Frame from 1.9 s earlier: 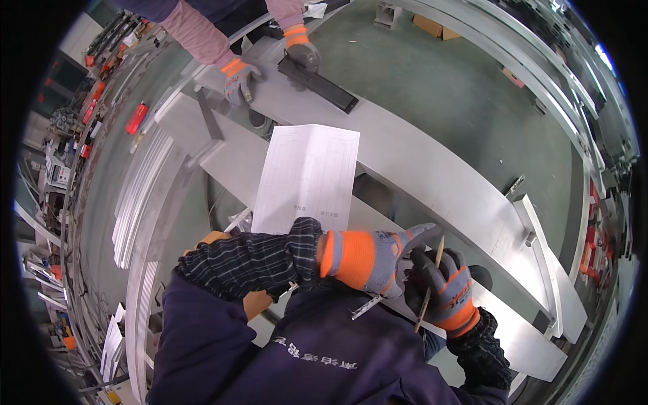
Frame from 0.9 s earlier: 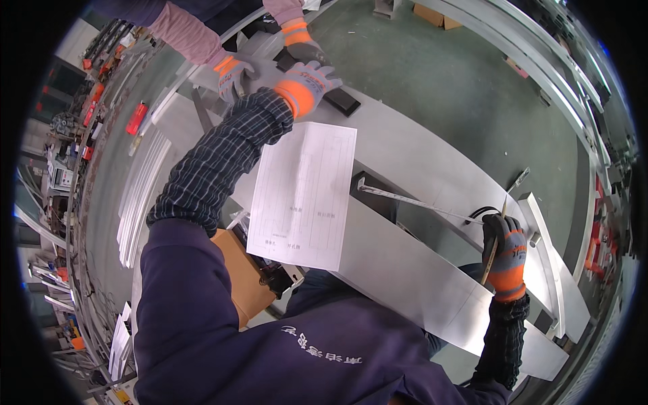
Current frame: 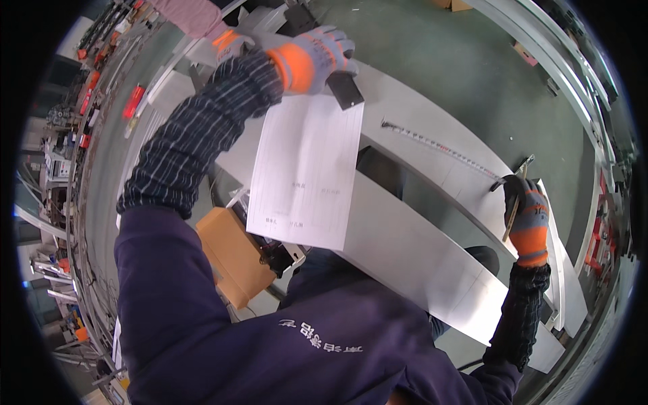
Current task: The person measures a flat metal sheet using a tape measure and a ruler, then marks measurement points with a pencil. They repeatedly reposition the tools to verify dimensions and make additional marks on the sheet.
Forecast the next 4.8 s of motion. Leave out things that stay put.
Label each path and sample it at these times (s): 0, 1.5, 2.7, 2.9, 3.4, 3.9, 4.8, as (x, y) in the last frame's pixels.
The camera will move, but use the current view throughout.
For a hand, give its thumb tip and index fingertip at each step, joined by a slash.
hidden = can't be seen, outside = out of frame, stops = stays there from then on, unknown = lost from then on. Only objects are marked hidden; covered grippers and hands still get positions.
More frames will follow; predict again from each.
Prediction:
tape measure: (510, 187) (444, 140) (418, 131) stops
wooden pencil: (514, 206) (453, 158) (426, 145) stops
left hand: (313, 75)/(349, 69) (321, 116)/(319, 93) (317, 118)/(317, 112) stops
right hand: (509, 194)/(508, 181) (454, 157)/(448, 138) (418, 136)/(422, 129) stops

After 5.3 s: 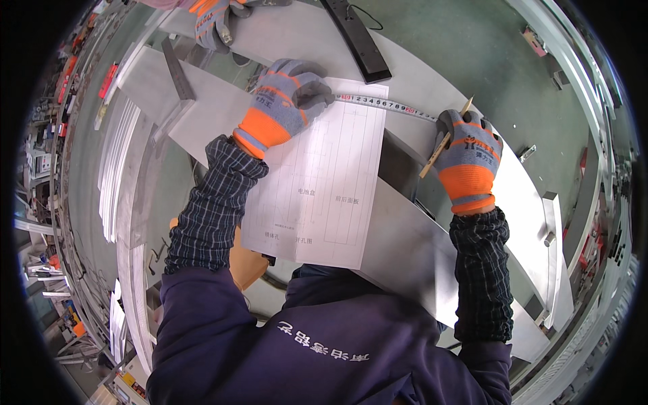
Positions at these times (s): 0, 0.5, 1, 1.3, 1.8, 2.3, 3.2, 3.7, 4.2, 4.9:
tape measure: (442, 126) (443, 125) (443, 125) (442, 125) (443, 125) (443, 125) (443, 126) (443, 126) (444, 126) (493, 62)
wooden pencil: (447, 139) (446, 138) (446, 138) (446, 137) (447, 138) (447, 139) (446, 139) (446, 139) (446, 139) (500, 73)
left hand: (319, 102)/(318, 92) (320, 102)/(319, 93) (325, 100)/(324, 92) (325, 103)/(323, 95) (323, 102)/(323, 91) (323, 106)/(321, 94) (327, 101)/(325, 92) (321, 102)/(317, 91) (324, 103)/(324, 81) (370, 92)/(374, 65)
right hand: (440, 128)/(445, 125) (439, 129)/(445, 122) (442, 129)/(445, 120) (440, 130)/(445, 122) (442, 129)/(447, 120) (442, 130)/(447, 122) (441, 129)/(447, 123) (441, 128)/(444, 121) (444, 131)/(447, 123) (498, 67)/(492, 60)

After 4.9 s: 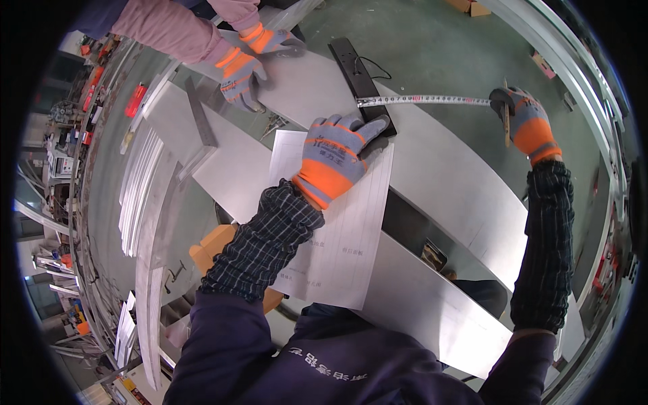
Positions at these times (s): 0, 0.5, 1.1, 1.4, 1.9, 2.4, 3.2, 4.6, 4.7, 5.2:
tape measure: (499, 103) (489, 86) (482, 82) (483, 82) (486, 84) (486, 86) (508, 142) (503, 226) (500, 222) (506, 237)
wooden pencil: (506, 114) (496, 98) (489, 95) (489, 96) (491, 98) (492, 100) (512, 159) (500, 238) (497, 234) (504, 253)
black rectangular bar: (361, 85) (361, 85) (361, 85) (361, 85) (361, 85) (361, 85) (363, 88) (347, 84) (331, 79) (418, 128)
left hand: (379, 147)/(382, 120) (374, 148)/(379, 125) (373, 148)/(378, 124) (375, 148)/(378, 125) (376, 147)/(381, 124) (373, 146)/(363, 119) (372, 139)/(364, 106) (357, 76)/(345, 73) (350, 70)/(345, 70) (382, 127)/(425, 128)
right hand: (504, 108)/(498, 101) (492, 90)/(485, 81) (486, 88)/(479, 79) (485, 88)/(480, 78) (490, 90)/(484, 80) (489, 92)/(483, 82) (506, 146)/(506, 133) (499, 234)/(506, 218) (502, 233)/(509, 218) (502, 242)/(510, 228)

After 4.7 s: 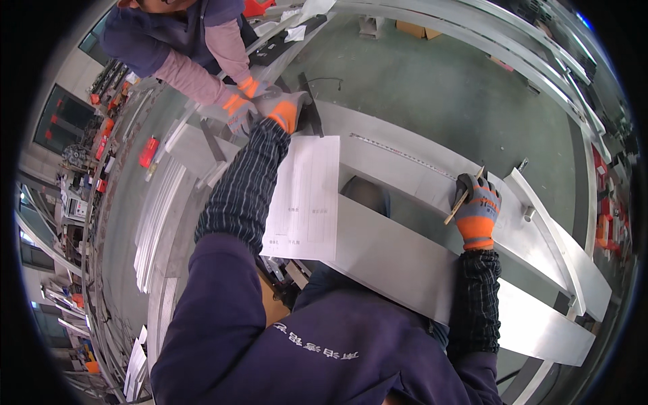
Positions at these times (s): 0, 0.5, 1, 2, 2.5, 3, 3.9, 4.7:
tape measure: (463, 185) (462, 186) (463, 186) (462, 187) (488, 182) (501, 169) stops
wooden pencil: (464, 196) (465, 201) (466, 200) (464, 203) (491, 199) (504, 184) stops
black rectangular bar: (311, 107) (353, 114) (354, 120) (349, 123) (346, 136) (355, 146) stops
left hand: (322, 98)/(319, 99) (329, 117)/(357, 112) (332, 121)/(360, 121) (329, 114)/(364, 114) (328, 139)/(356, 131) (338, 143)/(365, 144) (340, 143)/(367, 145) (343, 142)/(367, 145)
right hand: (467, 194)/(469, 180) (460, 192)/(461, 178) (461, 193)/(461, 181) (461, 193)/(460, 181) (484, 184)/(486, 174) (500, 170)/(499, 162) stops

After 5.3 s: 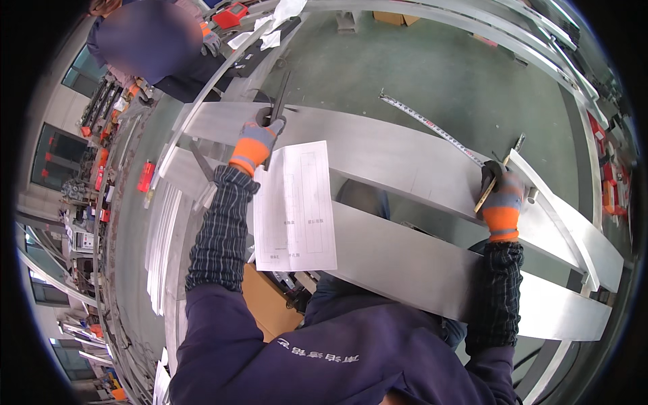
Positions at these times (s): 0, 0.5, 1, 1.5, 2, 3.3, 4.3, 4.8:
tape measure: (489, 173) (486, 173) (490, 175) (491, 173) (487, 174) (490, 178) (483, 173) (463, 131)
wooden pencil: (490, 187) (486, 186) (490, 186) (492, 184) (486, 185) (489, 189) (490, 187) (470, 140)
left hand: (280, 124)/(274, 114) (280, 131)/(263, 119) (310, 167)/(293, 145) (320, 186)/(305, 166) (319, 188)/(303, 168) (319, 183)/(305, 164) (305, 172)/(301, 146) (429, 166)/(421, 157)
right hand: (488, 174)/(489, 167) (485, 174)/(486, 168) (487, 175)/(487, 168) (487, 175)/(487, 167) (484, 176)/(484, 170) (488, 187)/(487, 172) (484, 179)/(483, 167) (469, 133)/(459, 120)

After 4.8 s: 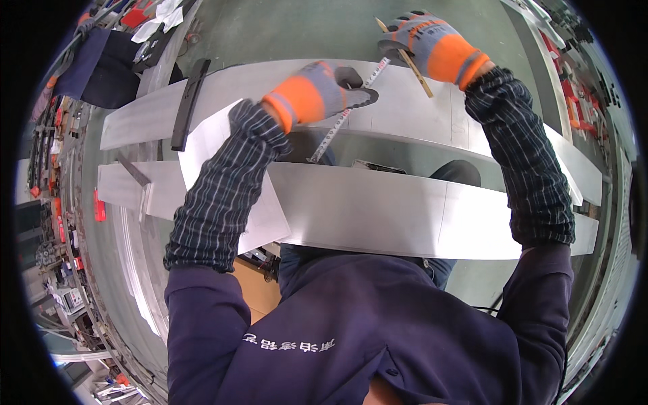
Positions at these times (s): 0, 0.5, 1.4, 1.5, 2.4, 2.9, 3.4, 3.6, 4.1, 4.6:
tape measure: (395, 51) (362, 32) (349, 43) (350, 45) (471, 86) (504, 186) (501, 185) (478, 157) (368, 44) (364, 54)
wooden pencil: (405, 58) (377, 45) (360, 55) (361, 55) (486, 108) (510, 207) (508, 203) (486, 177) (379, 48) (374, 52)
left hand: (361, 95)/(350, 87) (349, 69)/(343, 71) (339, 64)/(331, 58) (341, 64)/(332, 58) (314, 120)/(302, 76) (342, 159)/(336, 120) (338, 151)/(329, 107) (313, 125)/(295, 80) (352, 81)/(343, 74) (349, 81)/(338, 74)
right hand: (402, 51)/(387, 39) (369, 39)/(364, 37) (352, 44)/(348, 39) (353, 46)/(350, 41) (472, 90)/(470, 77) (507, 182)/(503, 178) (503, 179)/(499, 175) (476, 160)/(478, 147) (371, 47)/(366, 41) (363, 55)/(360, 47)

